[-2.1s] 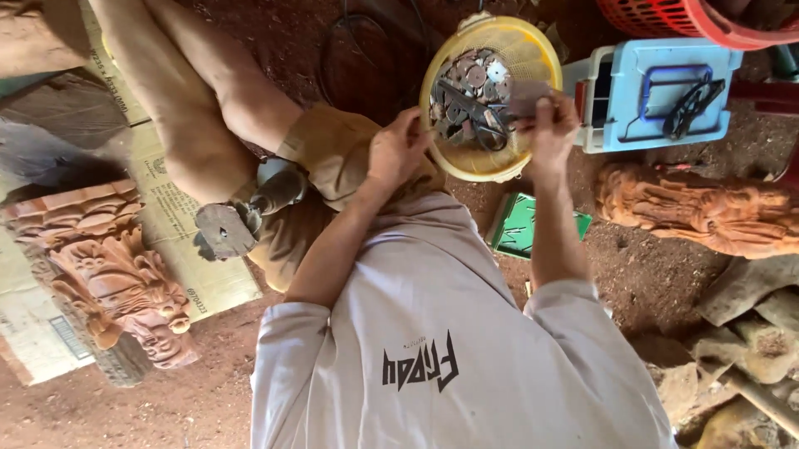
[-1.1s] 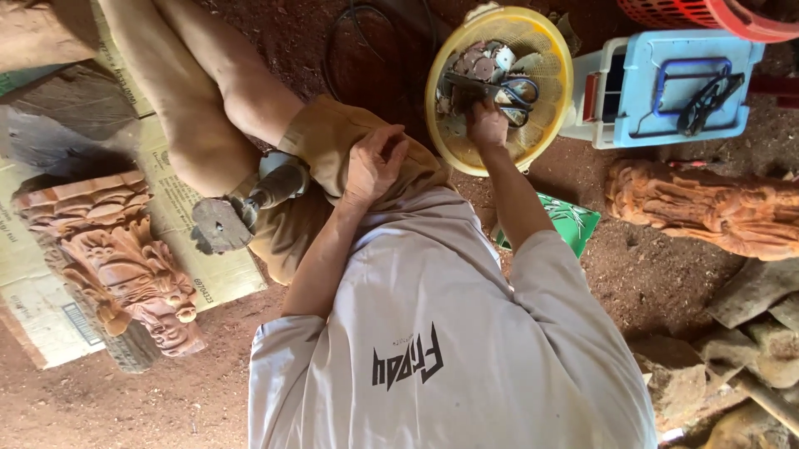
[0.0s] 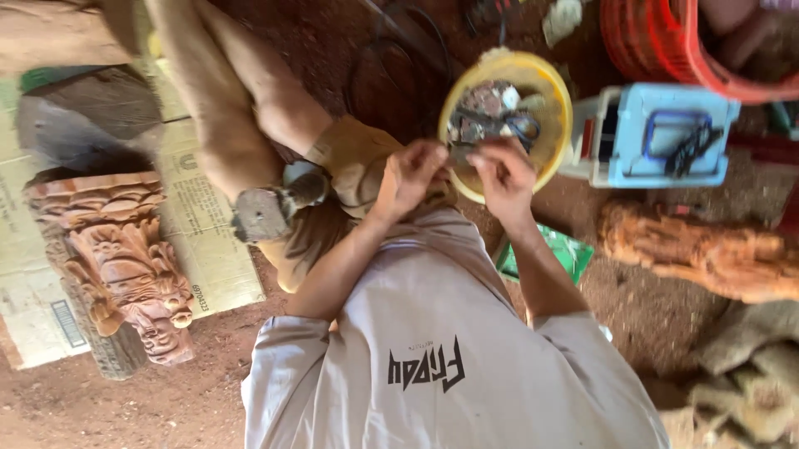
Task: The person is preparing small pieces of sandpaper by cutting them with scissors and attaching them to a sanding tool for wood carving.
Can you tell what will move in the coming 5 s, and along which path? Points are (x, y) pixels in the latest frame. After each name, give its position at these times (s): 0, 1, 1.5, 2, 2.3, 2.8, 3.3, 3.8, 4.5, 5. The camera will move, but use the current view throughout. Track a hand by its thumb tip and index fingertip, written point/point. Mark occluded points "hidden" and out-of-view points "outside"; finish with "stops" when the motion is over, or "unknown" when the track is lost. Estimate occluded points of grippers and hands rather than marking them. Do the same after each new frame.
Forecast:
blue-handled scissors: (499, 123) (499, 123) (499, 123) (486, 120) (510, 124) (351, 152) (301, 176) (309, 168) (294, 187) (306, 166)
small brown sandpaper piece: (461, 153) (384, 193) (409, 185) (403, 178) (357, 246) (140, 137) (161, 164) (162, 181) (168, 194) (171, 207)
left hand: (443, 152)/(448, 148) (392, 209)/(389, 197) (399, 186)/(404, 186) (392, 183)/(395, 177) (356, 249)/(351, 246) (130, 152)/(142, 143) (167, 176)/(179, 174) (166, 195)/(172, 193) (174, 202)/(180, 204) (177, 228)/(183, 221)
right hand: (476, 156)/(475, 151) (403, 193)/(391, 178) (432, 165)/(430, 160) (494, 141)/(508, 122) (510, 145)/(527, 132) (374, 230)/(332, 162) (327, 255)/(292, 180) (313, 209)/(310, 196) (283, 229)/(295, 220) (296, 208)/(302, 202)

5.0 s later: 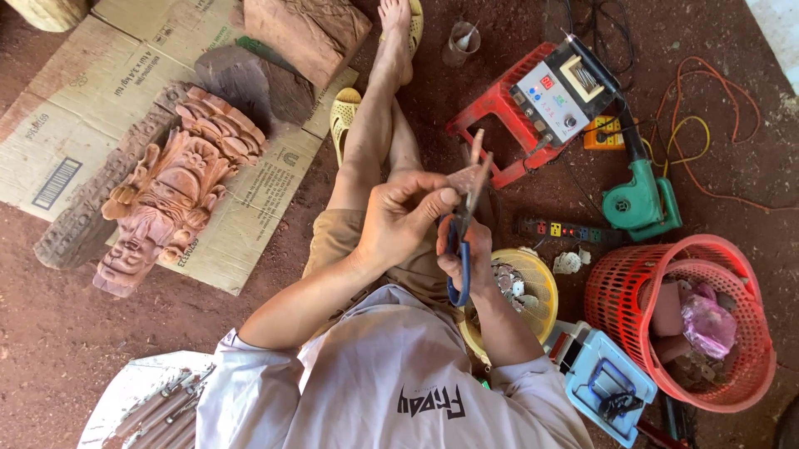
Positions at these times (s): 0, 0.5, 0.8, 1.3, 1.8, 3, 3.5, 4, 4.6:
blue-handled scissors: (463, 224) (463, 232) (465, 235) (463, 235) (464, 231) (462, 229) (576, 249) (499, 321) (499, 321)
small brown sandpaper piece: (466, 181) (454, 168) (456, 179) (455, 182) (458, 182) (453, 187) (442, 178) (477, 193) (486, 195)
left hand: (456, 191)/(455, 191) (442, 176)/(444, 190) (440, 183)/(434, 195) (437, 187)/(434, 200) (442, 185)/(438, 196) (446, 194)/(445, 209) (424, 178)/(429, 192) (464, 199)/(458, 199) (477, 175)/(477, 158)
right hand: (434, 241)/(439, 241) (464, 277)/(432, 222) (471, 286)/(446, 237) (454, 281)/(449, 252) (445, 263)/(452, 248) (434, 255)/(445, 253) (552, 254)/(532, 250) (533, 252)/(537, 237) (508, 193)/(514, 187)

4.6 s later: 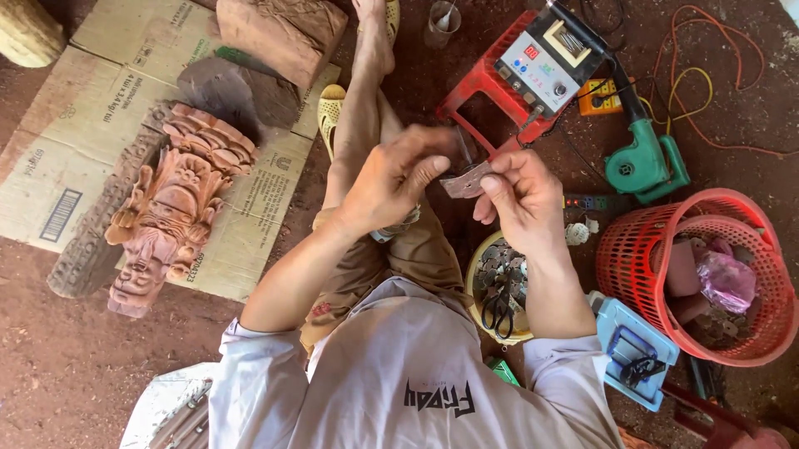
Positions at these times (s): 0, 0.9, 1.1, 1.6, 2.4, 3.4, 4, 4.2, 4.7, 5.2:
small brown sandpaper piece: (468, 182) (452, 171) (442, 170) hidden hidden hidden hidden hidden hidden hidden
left hand: (452, 164)/(451, 146) (453, 166)/(448, 167) (447, 169)/(439, 165) (411, 110)/(411, 123) (405, 105)/(400, 124) (397, 93)/(396, 100) (439, 175)/(442, 169) (445, 170)/(451, 163) (459, 134)/(461, 145) (449, 120)/(449, 131)
right hand: (491, 177)/(496, 171) (450, 177)/(453, 177) (450, 173)/(456, 173) (407, 142)/(415, 132) (407, 135)/(403, 125) (407, 122)/(408, 123) (448, 172)/(448, 164) (446, 179)/(460, 169) (452, 153)/(452, 134) (429, 143)/(429, 134)

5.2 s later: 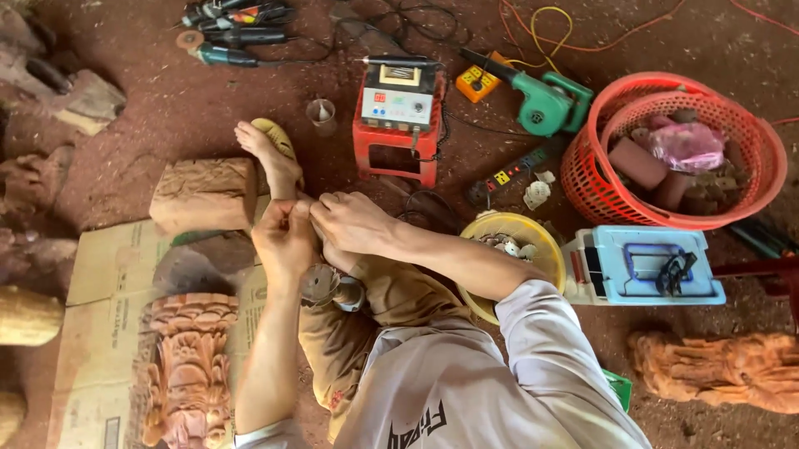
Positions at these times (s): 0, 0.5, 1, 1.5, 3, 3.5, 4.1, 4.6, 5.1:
rotary sanding tool with sandpaper disc head: (332, 289) (332, 289) (332, 289) (332, 289) (358, 312) (351, 308) (352, 313) (357, 315) (350, 318)
left hand: (301, 205)/(307, 212) (296, 207)/(300, 205) (282, 210)/(288, 219) (265, 212)/(275, 221) (354, 318)/(327, 293) (343, 315)/(329, 300) (352, 316)/(327, 305) (363, 322)/(334, 307) (345, 326)/(325, 306)
right hand: (319, 223)/(317, 216) (322, 220)/(325, 215) (310, 220)/(313, 219) (298, 228)/(298, 226) (342, 292)/(331, 289) (344, 286)/(336, 263) (346, 304)/(350, 295) (341, 304)/(335, 306) (340, 310)/(337, 302)

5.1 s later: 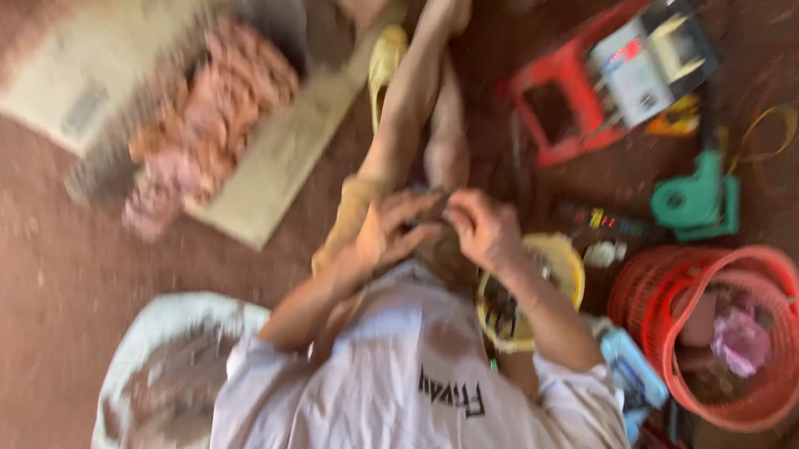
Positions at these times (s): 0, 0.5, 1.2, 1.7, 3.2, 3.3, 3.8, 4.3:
small brown sandpaper piece: (438, 212) (430, 198) (434, 199) (453, 200) (440, 200) (439, 204) (446, 196) (443, 193)
rotary sanding tool with sandpaper disc head: (432, 217) (427, 205) (431, 206) (448, 205) (437, 205) (436, 210) (445, 199) (444, 197)
left hand: (438, 228)/(439, 196) (429, 211)/(433, 195) (425, 213)/(431, 196) (438, 214)/(450, 183) (444, 233)/(440, 182) (443, 234)/(440, 182) (440, 225)/(444, 179) (450, 227)/(435, 161)
right hand: (445, 210)/(447, 199) (439, 208)/(427, 202) (433, 219)/(435, 217) (466, 208)/(466, 202) (448, 210)/(445, 188) (447, 210)/(443, 189) (667, 362)/(674, 299) (517, 218)/(529, 197)

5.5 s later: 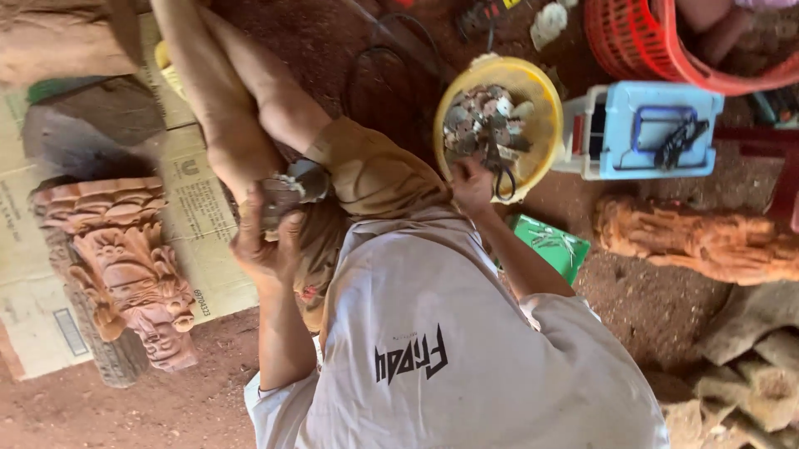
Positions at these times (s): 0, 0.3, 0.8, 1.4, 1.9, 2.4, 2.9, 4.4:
small brown sandpaper piece: (277, 200) (275, 198) (260, 199) (271, 203) (277, 209) (274, 216) (281, 206) (250, 178)
rotary sanding tool with sandpaper disc head: (293, 191) (295, 188) (290, 190) (291, 194) (286, 205) (281, 212) (287, 200) (298, 167)
left hand: (299, 212)/(255, 186) (299, 210)/(254, 186) (283, 210)/(237, 188) (294, 214)/(249, 196) (304, 215)/(258, 192) (303, 212)/(256, 185) (311, 213)/(263, 185) (276, 181)/(240, 148)
right hand: (449, 165)/(451, 162) (497, 170)/(504, 172) (568, 157)/(564, 159) (476, 161)/(481, 163) (463, 155)/(466, 157) (457, 163)/(461, 166) (465, 155)/(474, 163) (568, 210)/(566, 209)

